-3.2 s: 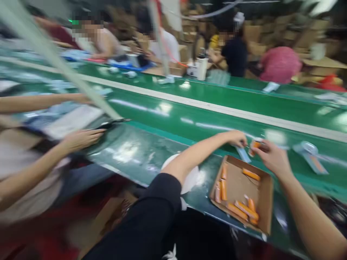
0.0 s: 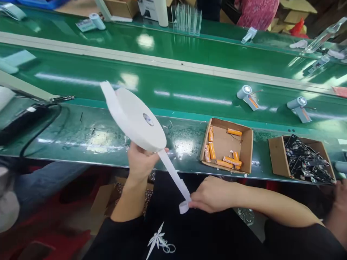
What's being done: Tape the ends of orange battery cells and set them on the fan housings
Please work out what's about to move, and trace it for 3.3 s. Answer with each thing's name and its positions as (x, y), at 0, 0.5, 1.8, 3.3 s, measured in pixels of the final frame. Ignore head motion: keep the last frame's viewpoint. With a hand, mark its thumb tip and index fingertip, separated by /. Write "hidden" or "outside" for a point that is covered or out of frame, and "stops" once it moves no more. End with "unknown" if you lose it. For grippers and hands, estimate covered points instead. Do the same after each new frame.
white foam tape roll: (138, 119) (157, 129) (177, 138) (196, 146)
orange battery cell: (212, 150) (215, 150) (229, 145) (241, 146)
left hand: (169, 147)/(151, 130) (178, 154)/(166, 136) (185, 159)/(178, 138) (204, 169)/(205, 156)
right hand: (189, 210)/(199, 207) (215, 148)/(219, 143) (218, 151)/(216, 140) (237, 144)/(250, 135)

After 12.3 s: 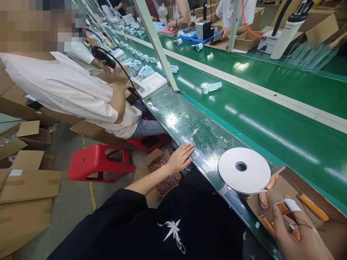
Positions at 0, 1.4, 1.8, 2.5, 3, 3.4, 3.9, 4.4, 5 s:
orange battery cell: (286, 208) (309, 204) (324, 220) (311, 228) (324, 160) (300, 157) (300, 159) hidden hidden
light blue fan housing: (210, 87) (219, 89) (227, 96) (275, 148) (282, 152) (285, 152) (292, 151) (299, 153) (301, 157)
left hand: (190, 160)/(194, 149) (219, 97)/(218, 94) (224, 104)/(228, 95) (273, 142)/(276, 136) (280, 145)/(279, 145) (286, 146)/(286, 146) (293, 146)/(294, 147) (296, 147)/(297, 150) (302, 152)/(303, 155)
right hand: (277, 204)/(289, 202) (279, 214)/(284, 201) (278, 210)/(286, 206) (285, 219)/(296, 211) (300, 159)/(304, 151) (288, 159)/(290, 152) (279, 157)/(283, 153) (288, 158)/(288, 158) (293, 164)/(295, 164)

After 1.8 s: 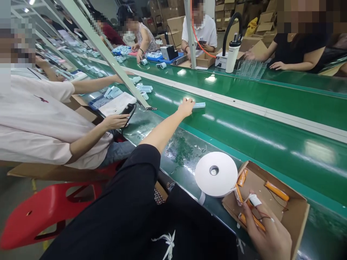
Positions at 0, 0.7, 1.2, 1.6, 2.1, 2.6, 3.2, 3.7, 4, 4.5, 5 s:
white foam tape roll: (216, 173) (216, 173) (216, 173) (216, 173) (216, 173) (216, 173) (216, 173) (216, 173) (215, 173) (213, 169) (216, 162)
orange battery cell: (252, 202) (245, 214) (253, 151) (249, 150) (251, 152) hidden hidden hidden hidden hidden (309, 176)
light blue fan housing: (195, 105) (240, 145) (245, 147) (247, 146) (253, 144) (257, 145) (260, 148) (262, 149) (271, 147) (281, 147) (286, 152)
left hand: (194, 113)/(197, 105) (239, 140)/(240, 134) (244, 141)/(244, 141) (248, 141)/(249, 141) (253, 140)/(255, 141) (255, 141)/(257, 143) (260, 143)/(262, 146) (252, 150)/(262, 147) (211, 180)/(216, 171) (199, 182)/(211, 172) (207, 180)/(213, 165)
right hand: (246, 202)/(250, 196) (253, 209)/(259, 198) (255, 151)/(257, 143) (252, 152)/(252, 145) (245, 152)/(249, 148) (252, 152)/(253, 151) (256, 156)/(259, 155) (261, 157)/(260, 157) (273, 156)/(271, 155) (284, 159)/(282, 151) (278, 172)/(275, 169)

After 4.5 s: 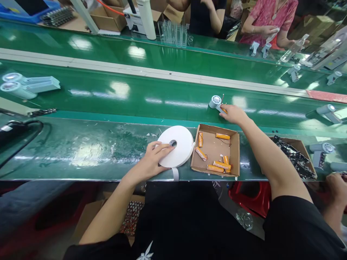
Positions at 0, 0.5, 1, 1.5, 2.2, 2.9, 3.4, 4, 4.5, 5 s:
white foam tape roll: (175, 146) (173, 138) (167, 142) (158, 148) stops
light blue fan housing: (217, 104) (221, 105) (223, 106) (236, 102) stops
small white tape backing strip: hidden hidden hidden (197, 199) (183, 190) (184, 190) (182, 195) (183, 201) (184, 201) (186, 181)
left hand: (167, 165)/(174, 149) (173, 158)/(171, 142) (169, 160)/(165, 145) (164, 169)/(166, 160) (182, 189)/(186, 186) (184, 187)/(188, 189) (187, 202)/(184, 201) (187, 203)/(184, 207) (187, 205)/(184, 208) (183, 181)/(185, 187)
right hand: (221, 112)/(219, 107) (220, 122)/(218, 122) (229, 108)/(227, 108) (201, 195)/(199, 196) (182, 192)/(181, 194) (183, 195)/(181, 193) (188, 205)/(180, 202) (193, 207)/(180, 205) (194, 212)/(180, 210) (192, 188)/(181, 185)

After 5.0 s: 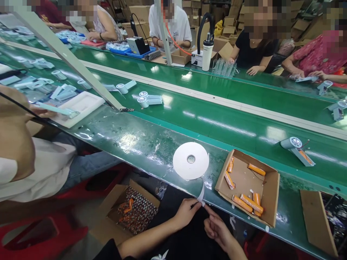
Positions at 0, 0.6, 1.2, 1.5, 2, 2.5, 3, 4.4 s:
small white tape backing strip: (203, 204) (204, 209) (201, 214) (199, 218) (198, 221) (196, 221) (196, 218) hidden
left hand: (200, 202)/(201, 209) (201, 209)/(202, 208) (199, 224)/(203, 212) (199, 221)/(197, 221) (198, 224)/(196, 223) (198, 225)/(193, 226) (199, 222)/(196, 221) (206, 199)/(204, 201)
right hand: (209, 215)/(197, 206) (216, 208)/(199, 213) (212, 212)/(196, 219) (209, 213)/(194, 224) (194, 233)/(193, 230) (196, 234)/(192, 221) (194, 230)/(193, 227) (211, 204)/(198, 204)

